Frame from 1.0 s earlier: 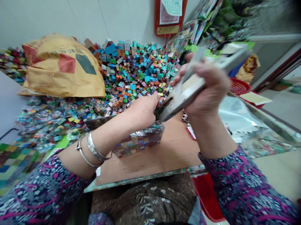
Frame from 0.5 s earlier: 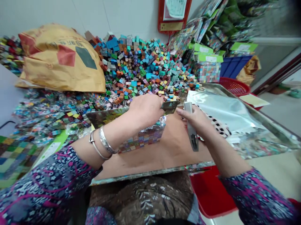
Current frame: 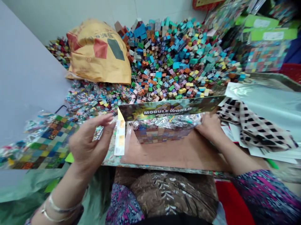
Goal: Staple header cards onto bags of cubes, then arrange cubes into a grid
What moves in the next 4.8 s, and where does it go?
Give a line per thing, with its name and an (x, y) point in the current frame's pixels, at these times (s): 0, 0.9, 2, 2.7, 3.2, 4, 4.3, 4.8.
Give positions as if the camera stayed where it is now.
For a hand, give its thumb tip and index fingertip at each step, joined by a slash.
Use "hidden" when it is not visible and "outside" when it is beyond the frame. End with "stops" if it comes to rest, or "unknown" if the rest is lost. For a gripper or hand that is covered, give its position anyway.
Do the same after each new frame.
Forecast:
yellow sticker backing strip: (121, 127) (121, 137) (113, 155) (109, 146) (107, 136) (105, 124) stops
white and yellow label sticker: (119, 146) (119, 159) (133, 157) (137, 155) (151, 152) (154, 166) (164, 160) (175, 146)
left hand: (112, 127)/(113, 116) (123, 151)/(121, 150) (131, 165)/(136, 171) (129, 163)/(136, 165) unknown
right hand: (193, 122)/(206, 112) (147, 163)/(148, 170) (141, 166)/(135, 164) (144, 157)/(142, 156) (164, 151)/(162, 150) (172, 169)/(165, 162) (187, 157)/(177, 148) (188, 145)/(187, 136)

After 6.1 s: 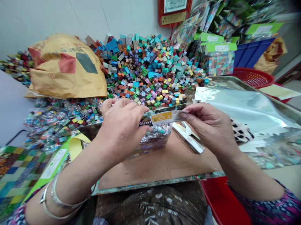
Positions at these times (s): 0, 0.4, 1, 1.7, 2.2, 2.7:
white and yellow label sticker: (166, 117) (166, 117) (166, 115) (166, 113) (166, 113) (155, 117)
left hand: (147, 124)/(147, 116) (150, 123)/(148, 115) (152, 119)/(147, 121) (157, 114)/(148, 120) (150, 117)/(146, 119) (144, 122)/(142, 115)
right hand: (181, 115)/(181, 114) (181, 115)/(180, 114) (182, 115)/(180, 113) (169, 107)/(170, 109) (171, 112)/(170, 112) (159, 116)/(156, 117)

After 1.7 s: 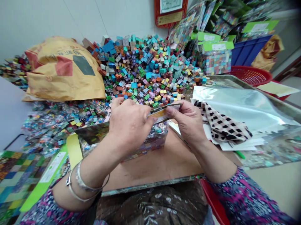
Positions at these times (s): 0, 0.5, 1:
white and yellow label sticker: (162, 114) (162, 114) (152, 118)
left hand: (153, 116)/(145, 121) (147, 118)/(143, 120) (140, 123)/(138, 117)
right hand: (165, 108)/(167, 110) (168, 113)/(167, 112) (155, 117)/(153, 118)

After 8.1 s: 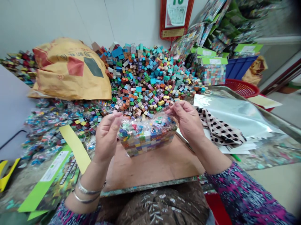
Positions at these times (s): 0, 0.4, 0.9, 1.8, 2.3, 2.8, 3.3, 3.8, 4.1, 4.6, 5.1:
open clear bag of cubes: (147, 134) (139, 138) (139, 140) (140, 139) (140, 140) (140, 140) (140, 140) (140, 140) (141, 139) (142, 141) (143, 141)
left hand: (118, 118)/(122, 115) (116, 123)/(123, 119) (112, 124)/(120, 116) (113, 124)/(120, 118) (116, 122)/(115, 119) (115, 122)/(109, 122) (110, 125)/(107, 125) (115, 126)/(107, 114) (112, 119)/(111, 119) (112, 116)/(113, 118) (113, 114)/(115, 117)
right hand: (174, 102)/(173, 109) (152, 120)/(147, 120) (127, 124)/(122, 124) (129, 125)/(128, 130) (133, 124)/(122, 127) (131, 125)/(121, 128) (127, 126)/(126, 129) (121, 123)/(124, 127) (123, 122)/(123, 127) (129, 128)/(130, 127) (125, 137)/(135, 129)

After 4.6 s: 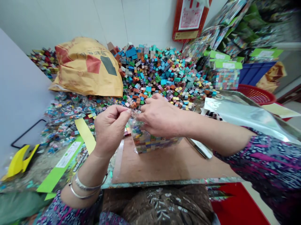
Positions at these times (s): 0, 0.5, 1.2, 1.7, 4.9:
left hand: (130, 111)/(130, 113) (131, 110)/(132, 112) (148, 136)/(143, 117) (148, 130)/(145, 120) unknown
right hand: (144, 124)/(144, 123) (139, 132)/(147, 126) (141, 131)/(139, 126) (149, 121)/(148, 122) (237, 156)/(245, 161)

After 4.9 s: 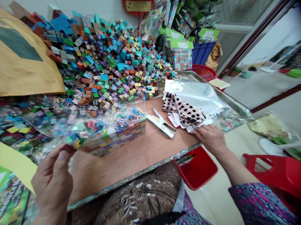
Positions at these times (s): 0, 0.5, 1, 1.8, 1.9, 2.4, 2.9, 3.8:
green Module World header card: hidden hidden hidden (195, 120) (197, 119) (204, 108) (208, 137) (137, 175)
black and white checkered cloth: (184, 111) (184, 111) (184, 111) (187, 105) (187, 105) (190, 83) (181, 110) (181, 110)
right hand: (191, 131)/(197, 133) (193, 131)/(199, 133) (190, 130)/(190, 132) (202, 121)/(201, 119) (205, 120)/(204, 119) (259, 103)/(261, 109) (250, 115)/(257, 114) (158, 146)/(163, 148)

